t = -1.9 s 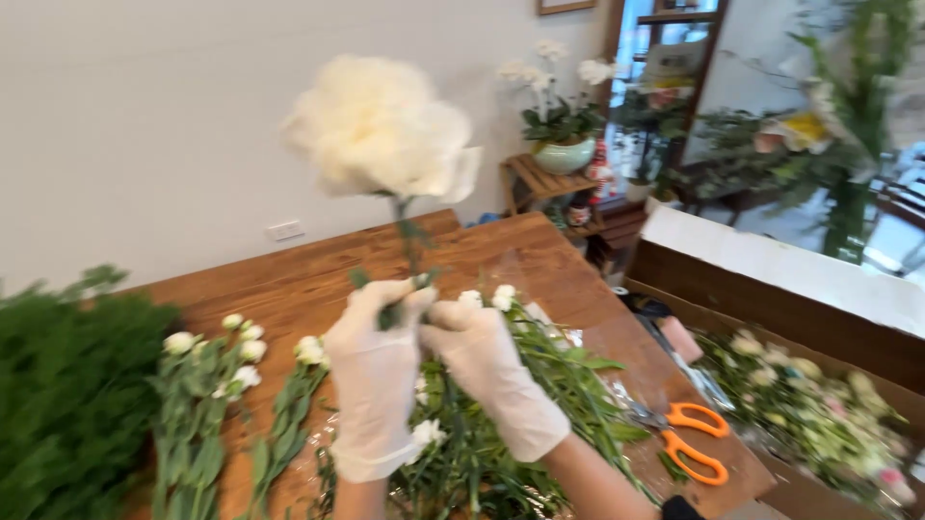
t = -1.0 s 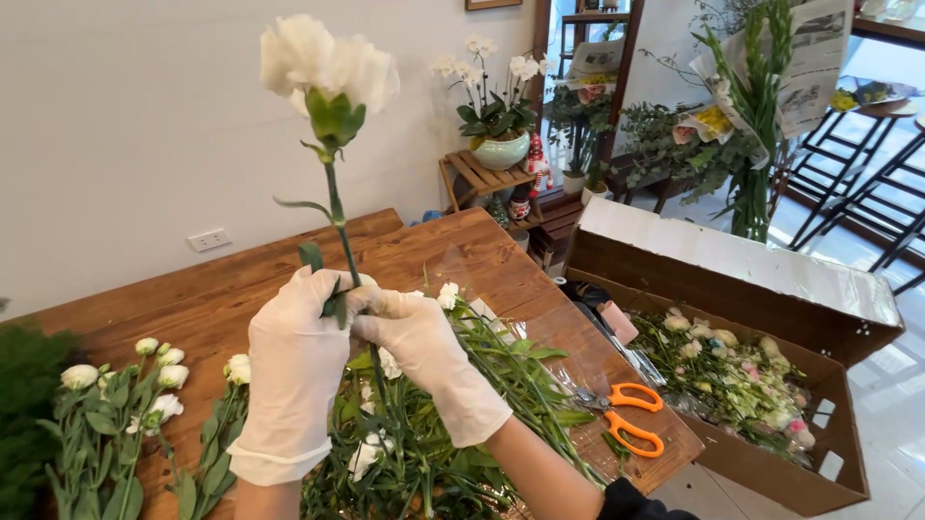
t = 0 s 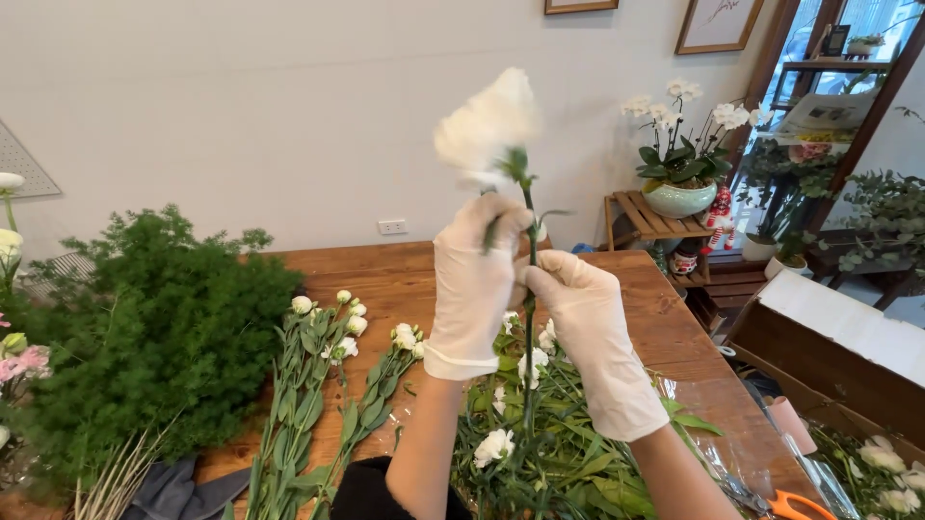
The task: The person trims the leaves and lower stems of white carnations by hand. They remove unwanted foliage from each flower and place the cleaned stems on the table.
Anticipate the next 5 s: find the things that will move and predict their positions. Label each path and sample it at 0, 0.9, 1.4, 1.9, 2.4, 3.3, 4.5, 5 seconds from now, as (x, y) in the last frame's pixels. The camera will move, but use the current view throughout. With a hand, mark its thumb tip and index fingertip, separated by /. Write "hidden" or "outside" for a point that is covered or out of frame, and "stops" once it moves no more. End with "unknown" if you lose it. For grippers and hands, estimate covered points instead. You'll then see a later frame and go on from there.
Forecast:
white carnation: (532, 231) (543, 235) (524, 244) (664, 291) (697, 320) (699, 337) (668, 352) (662, 355)
left hand: (525, 199)/(526, 227) (494, 279)/(497, 255) (537, 427)/(537, 431) (496, 395)/(499, 384) (548, 409)/(546, 394) (477, 405)/(449, 387) (435, 406)/(442, 400) (416, 407)/(416, 404)
right hand: (518, 269)/(521, 260) (518, 294)/(511, 274) (510, 394)/(496, 390) (573, 363)/(572, 355) (623, 330)/(620, 331) (652, 328)/(655, 332) (616, 356)/(617, 360) (617, 352)/(612, 354)

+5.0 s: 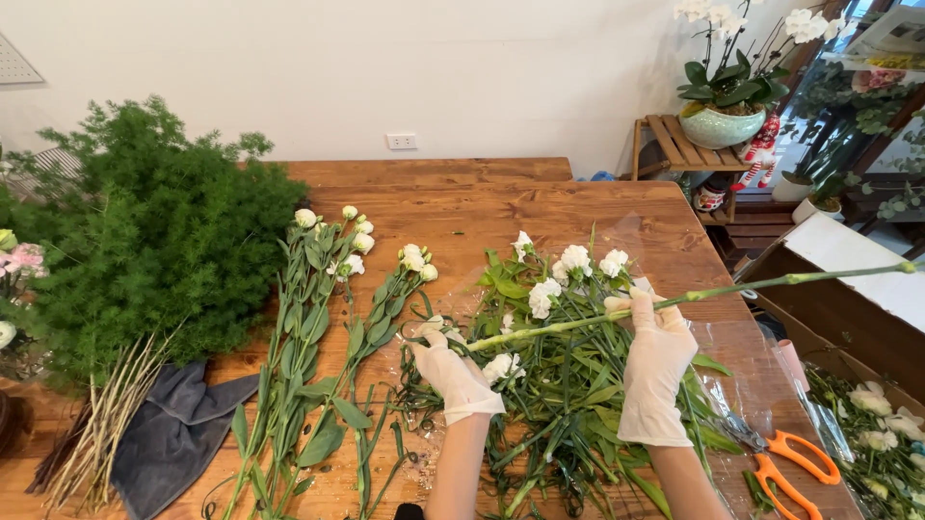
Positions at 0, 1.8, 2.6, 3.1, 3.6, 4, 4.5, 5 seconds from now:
white carnation: (694, 296) (409, 297) (376, 328) (645, 224) (537, 307) (568, 329) (556, 331) (549, 339)
leafy lisianthus stem with white buds: (369, 337) (332, 283) (344, 316) stops
left hand: (421, 332)/(421, 328) (307, 344)/(298, 353) (330, 317)/(347, 340) (505, 367)/(480, 380) (495, 277)/(497, 251) (583, 332)/(568, 293) (505, 326)/(501, 305) (547, 352)/(547, 309)
right hand: (643, 290)/(637, 291) (668, 399)/(646, 385) (565, 360)/(566, 373) (591, 250)/(568, 238) (533, 337)/(520, 347) (540, 354)/(536, 358) (563, 346)/(545, 338) (558, 358)/(551, 382)

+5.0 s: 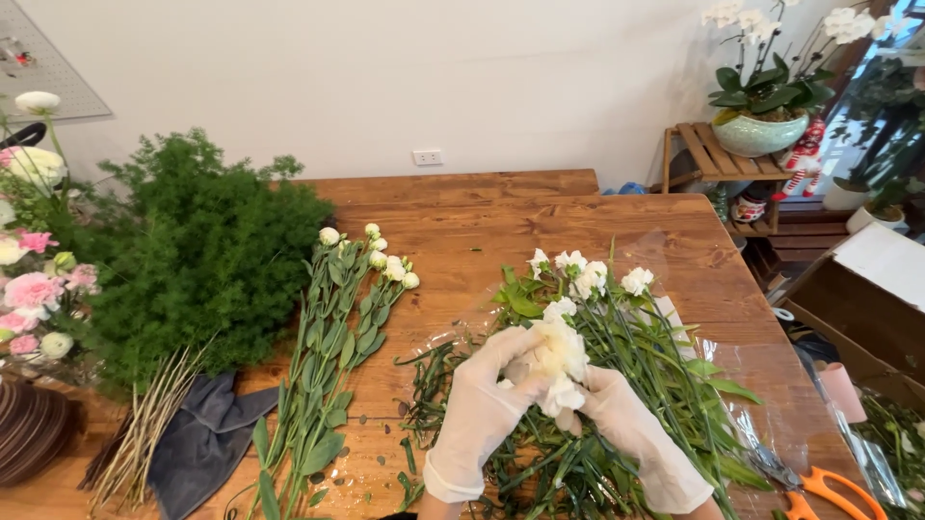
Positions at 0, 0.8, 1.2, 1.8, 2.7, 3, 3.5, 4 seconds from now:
white carnation: (556, 361) (554, 308) (603, 304) (546, 318) (488, 306) (475, 304) (465, 329) outside
left hand: (543, 379)/(544, 335) (525, 411)/(507, 368) (450, 375)/(464, 370) (402, 395)/(414, 382) (368, 350)/(374, 347) (395, 365)/(393, 356) (316, 437)/(336, 324) outside
right hand: (559, 383)/(554, 407) (535, 325)/(527, 316) (543, 300)/(546, 292) (462, 326)/(471, 326) (406, 335)/(410, 342) (392, 337)/(406, 328) (434, 363)/(437, 353) (292, 375)/(299, 353)

